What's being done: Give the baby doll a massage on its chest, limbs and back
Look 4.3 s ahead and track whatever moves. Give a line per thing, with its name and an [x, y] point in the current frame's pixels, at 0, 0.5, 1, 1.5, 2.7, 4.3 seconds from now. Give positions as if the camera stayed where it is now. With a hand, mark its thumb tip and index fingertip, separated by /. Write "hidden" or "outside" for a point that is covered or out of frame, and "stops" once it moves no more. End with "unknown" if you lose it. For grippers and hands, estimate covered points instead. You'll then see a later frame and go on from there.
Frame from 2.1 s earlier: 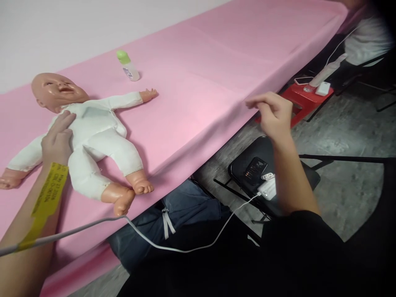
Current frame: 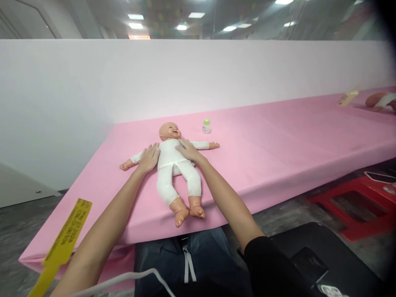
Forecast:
left hand: [158, 149]/[158, 143] [142, 148]/[146, 157] [146, 148]/[152, 151] [157, 153]/[158, 146] [165, 150]/[165, 143] [174, 155]/[174, 144]
right hand: [175, 146]/[178, 139] [183, 145]/[184, 142] [183, 145]/[184, 143] [183, 144]/[182, 143] [183, 142]/[184, 139] unknown

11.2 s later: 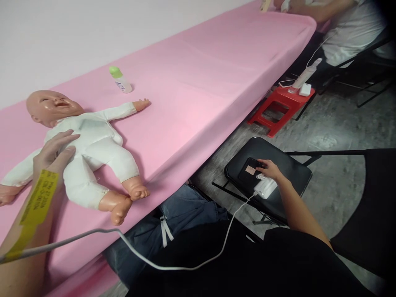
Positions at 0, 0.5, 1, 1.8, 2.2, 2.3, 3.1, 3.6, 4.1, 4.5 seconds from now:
right hand: [257, 168]/[256, 161] [260, 161]/[258, 158] [213, 11]/[199, 32] [62, 151]/[55, 133] [55, 136]/[61, 127] [42, 138]/[52, 133] [73, 132]/[75, 117] [74, 132]/[77, 115] [70, 135]/[67, 120] [59, 148]/[57, 131]

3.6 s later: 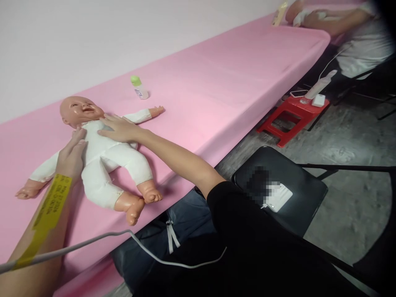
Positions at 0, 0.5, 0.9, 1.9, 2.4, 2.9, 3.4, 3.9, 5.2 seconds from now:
left hand: [89, 141]/[83, 131] [85, 144]/[87, 131] [84, 152]/[86, 136] [89, 157]/[80, 139] [84, 155]/[78, 138] [82, 157]/[83, 140] [72, 156]/[85, 142] [62, 156]/[81, 148] [72, 158]/[82, 148]
right hand: [96, 133]/[99, 118] [93, 135]/[91, 122] [84, 147]/[82, 132] [85, 146]/[79, 136] [88, 144]/[82, 134] [91, 144]/[88, 132] [95, 139]/[92, 129] [93, 142]/[87, 130] [98, 139]/[88, 132]

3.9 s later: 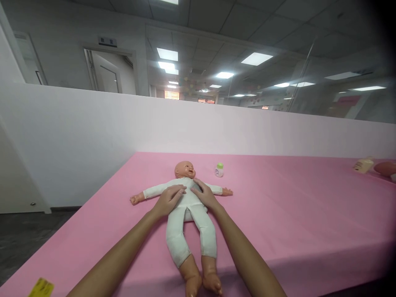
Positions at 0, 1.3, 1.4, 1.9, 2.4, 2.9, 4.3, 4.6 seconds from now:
right hand: [192, 188]/[192, 179] [195, 188]/[192, 180] [195, 188]/[192, 180] [198, 188]/[192, 180] [198, 188]/[192, 180] [220, 179]/[214, 173] outside unknown

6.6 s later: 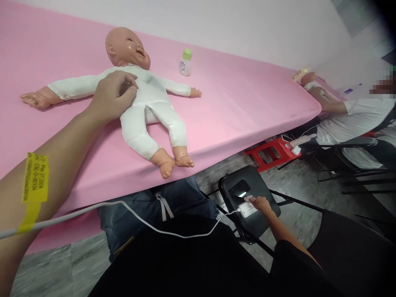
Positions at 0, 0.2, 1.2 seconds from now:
small white earbud: hidden [252, 199] [230, 170]
left hand: [136, 90]/[139, 87] [137, 89]/[139, 87] [159, 121]/[172, 108]

